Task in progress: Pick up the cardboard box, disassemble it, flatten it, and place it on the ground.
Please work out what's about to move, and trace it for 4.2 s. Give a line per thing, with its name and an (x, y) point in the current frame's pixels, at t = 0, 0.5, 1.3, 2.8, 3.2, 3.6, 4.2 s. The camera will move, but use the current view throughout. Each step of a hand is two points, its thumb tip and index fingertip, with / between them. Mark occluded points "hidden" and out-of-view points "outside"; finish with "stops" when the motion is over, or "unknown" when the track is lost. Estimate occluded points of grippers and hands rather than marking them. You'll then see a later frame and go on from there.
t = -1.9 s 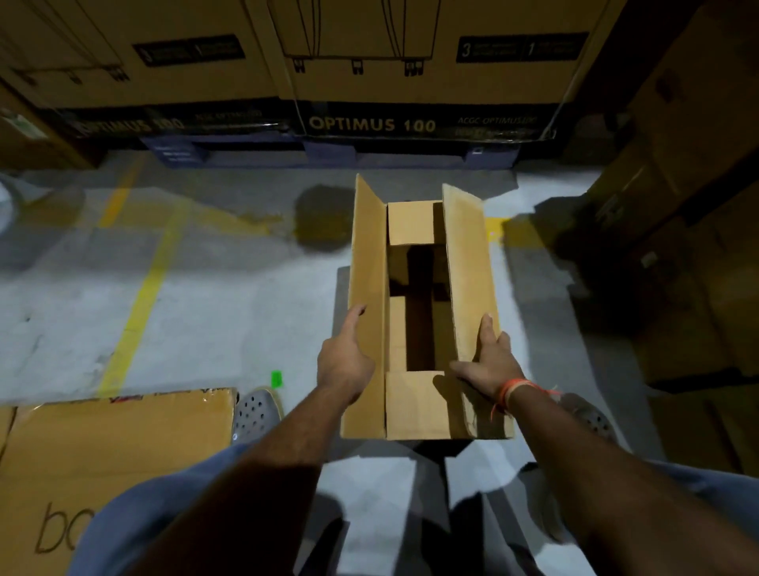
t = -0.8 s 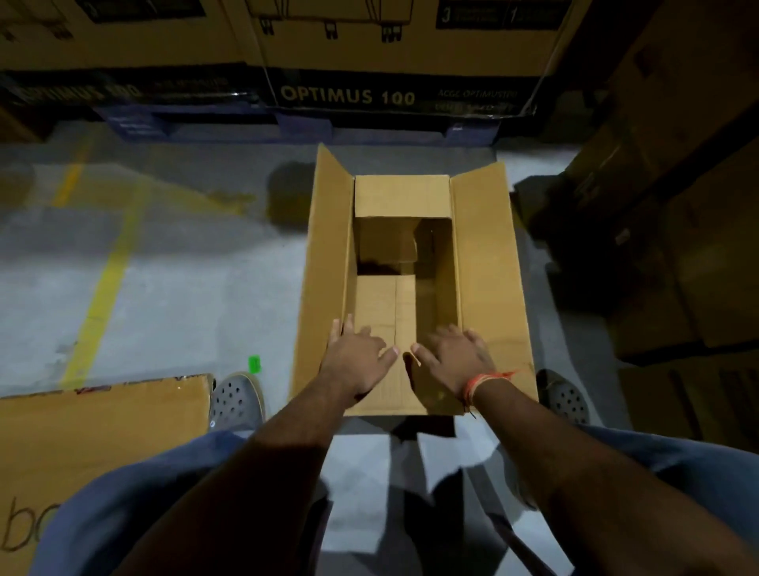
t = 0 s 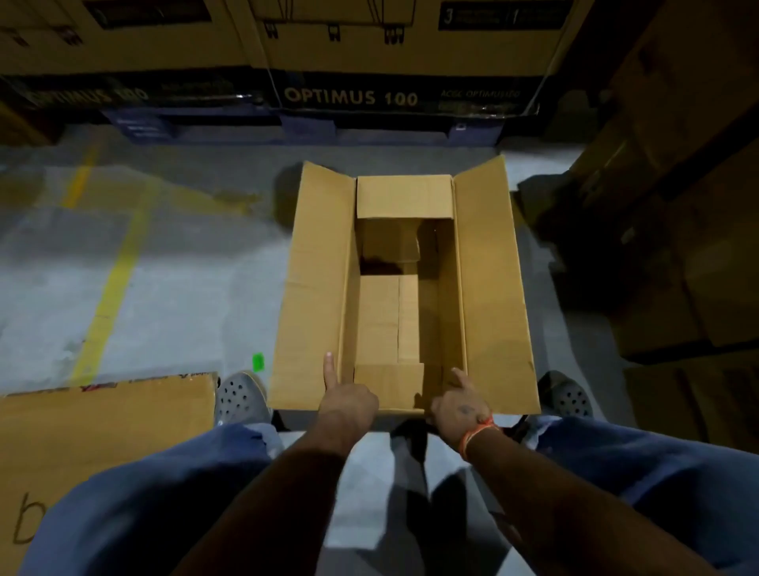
brown boAt cardboard box: (403, 295) (404, 348) (407, 322) (438, 298) (453, 256) (461, 245) (446, 260)
left hand: (355, 412)/(352, 417) (392, 361)/(386, 354) (365, 254)/(359, 190) (319, 284)/(320, 285) (322, 237)/(324, 248) (325, 217)/(321, 223) (321, 225)/(321, 243)
right hand: (435, 412)/(436, 402) (406, 388)/(407, 353) (422, 254)/(432, 193) (378, 398)/(379, 358) (388, 298)/(391, 240) (405, 262)/(412, 230) (387, 274)/(387, 241)

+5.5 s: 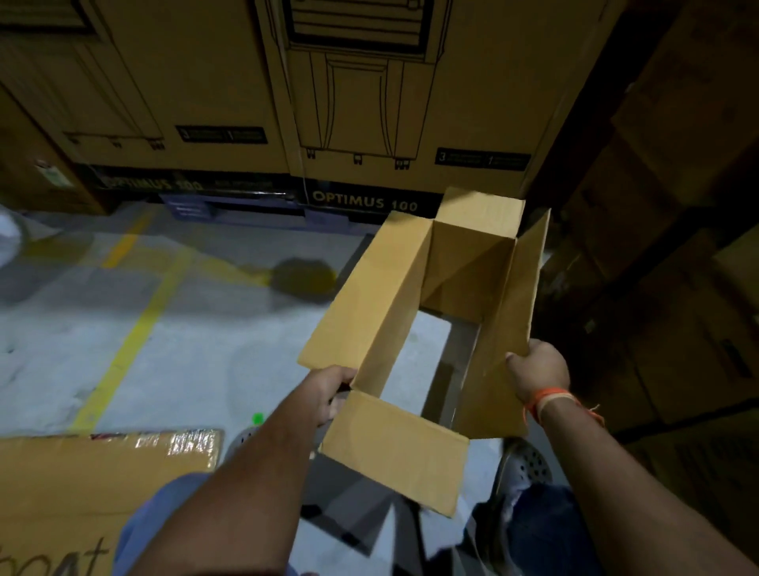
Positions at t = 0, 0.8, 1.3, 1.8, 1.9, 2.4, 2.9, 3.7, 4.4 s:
brown boAt cardboard box: (436, 338) (419, 319) (424, 323) (403, 386) (403, 385) (402, 375) (400, 375) (191, 341) outside
left hand: (360, 377)/(364, 385) (454, 373)/(443, 354) (398, 346)/(399, 323) (352, 402)/(336, 382) (357, 400)/(348, 389) (340, 419)/(320, 411) (337, 411)/(333, 410) (82, 408)/(86, 406) outside
right hand: (508, 351)/(511, 349) (445, 409)/(436, 401) (387, 421)/(409, 352) (428, 410)/(440, 394) (445, 412)/(457, 400) (462, 417)/(483, 418) (466, 427)/(470, 423) (283, 356)/(283, 346) (10, 548)/outside

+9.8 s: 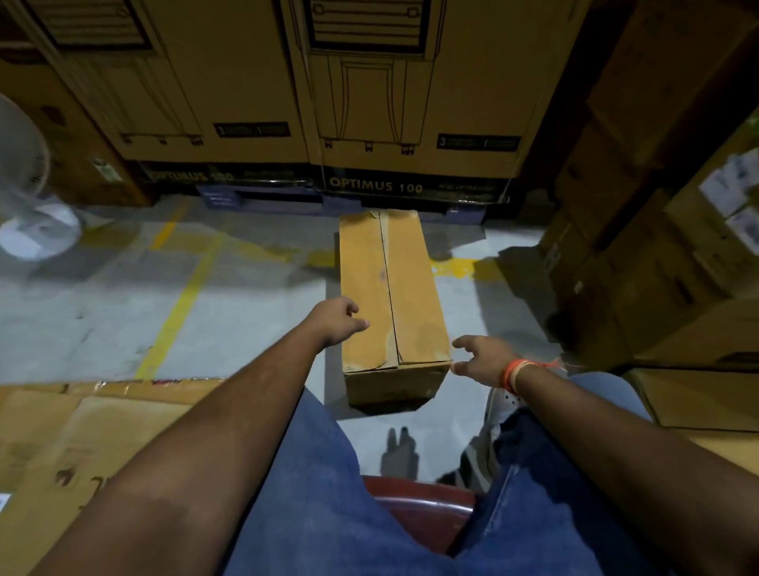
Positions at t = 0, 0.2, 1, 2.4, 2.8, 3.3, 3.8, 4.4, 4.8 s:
boAt cardboard box with torn flap and pale interior: (391, 303) (389, 296) (382, 277) (420, 299) (409, 295) (419, 303) (419, 303) (419, 319) (418, 338)
left hand: (368, 321)/(354, 309) (369, 317)/(350, 313) (375, 309)/(349, 290) (428, 325)/(417, 308) (380, 334)/(370, 308) (388, 342)/(376, 304) (396, 336)/(379, 336) (380, 403)/(372, 384) (393, 397)/(369, 388)
right hand: (452, 365)/(455, 341) (433, 343)/(441, 320) (397, 339)/(421, 338) (436, 320)/(462, 305) (417, 326)/(428, 333) (464, 323)/(501, 305) (415, 337)/(426, 340) (429, 413)/(429, 357) (413, 397)/(417, 377)

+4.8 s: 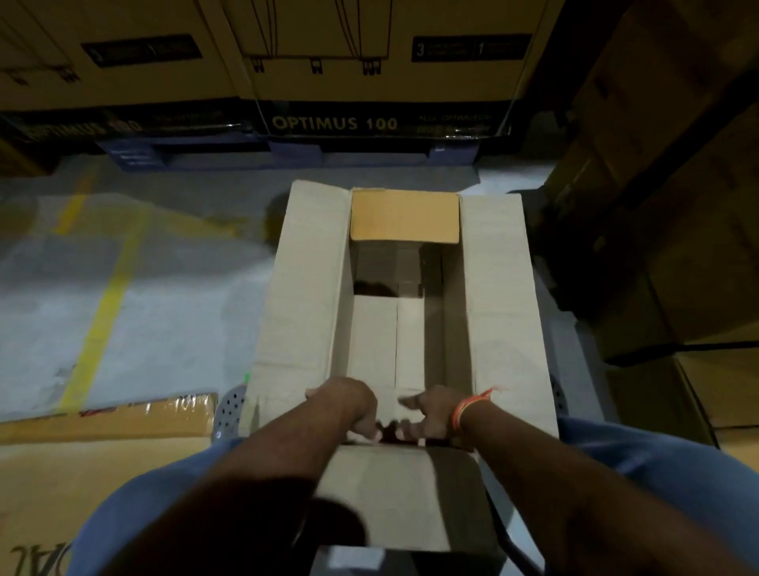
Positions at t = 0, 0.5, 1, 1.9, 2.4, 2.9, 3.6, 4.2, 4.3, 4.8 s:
boAt cardboard box with torn flap and pale interior: (403, 350) (411, 319) (407, 300) (423, 303) (414, 281) (429, 251) (412, 245) (399, 275) (400, 276) (412, 292)
left hand: (376, 434)/(345, 418) (373, 290)/(374, 270) (368, 237)/(363, 177) (322, 295)/(310, 299) (291, 277)/(289, 278) (292, 253)/(296, 251) (284, 235)/(282, 234) (284, 251)/(285, 258) (295, 251)/(292, 258) (331, 258)/(320, 260)
right hand: (402, 431)/(406, 393) (424, 291)/(428, 249) (427, 232)/(430, 181) (393, 404)/(382, 376) (370, 387)/(356, 362) (376, 253)/(375, 225) (373, 297)/(377, 296) (364, 333)/(358, 304) (405, 329)/(405, 274) (464, 337)/(480, 258)

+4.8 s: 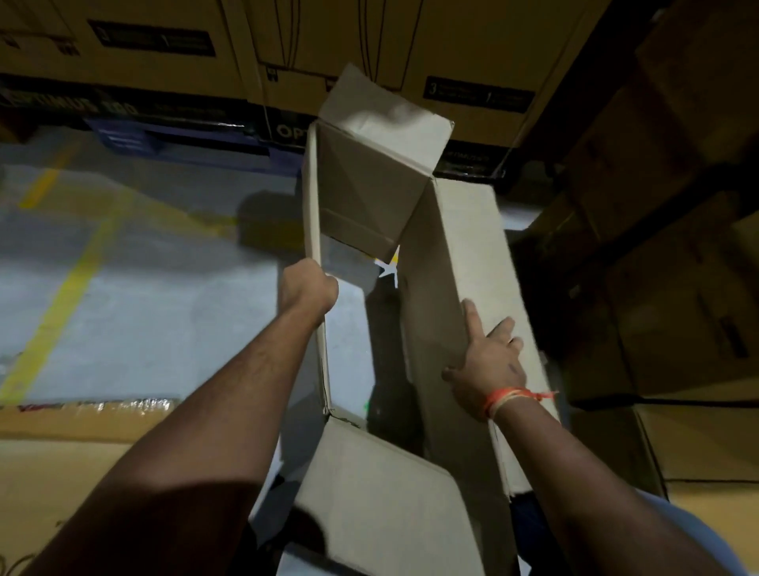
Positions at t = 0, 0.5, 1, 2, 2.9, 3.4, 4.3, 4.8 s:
boAt cardboard box with torn flap and pale interior: (403, 321) (374, 318) (383, 316) (395, 341) (407, 319) (371, 348) (365, 345) (304, 326)
left hand: (326, 277)/(314, 278) (336, 289)/(325, 299) (353, 306)/(349, 282) (344, 311)/(340, 286) (393, 300)/(394, 275) (311, 330)/(312, 323) (295, 351)/(290, 343) (209, 321)/(211, 311)
right hand: (449, 371)/(473, 297) (429, 382)/(416, 321) (422, 380)/(424, 321) (411, 363)/(422, 363) (378, 341)/(389, 290) (411, 387)/(417, 369) (424, 388)/(440, 396) (375, 352)/(386, 341)

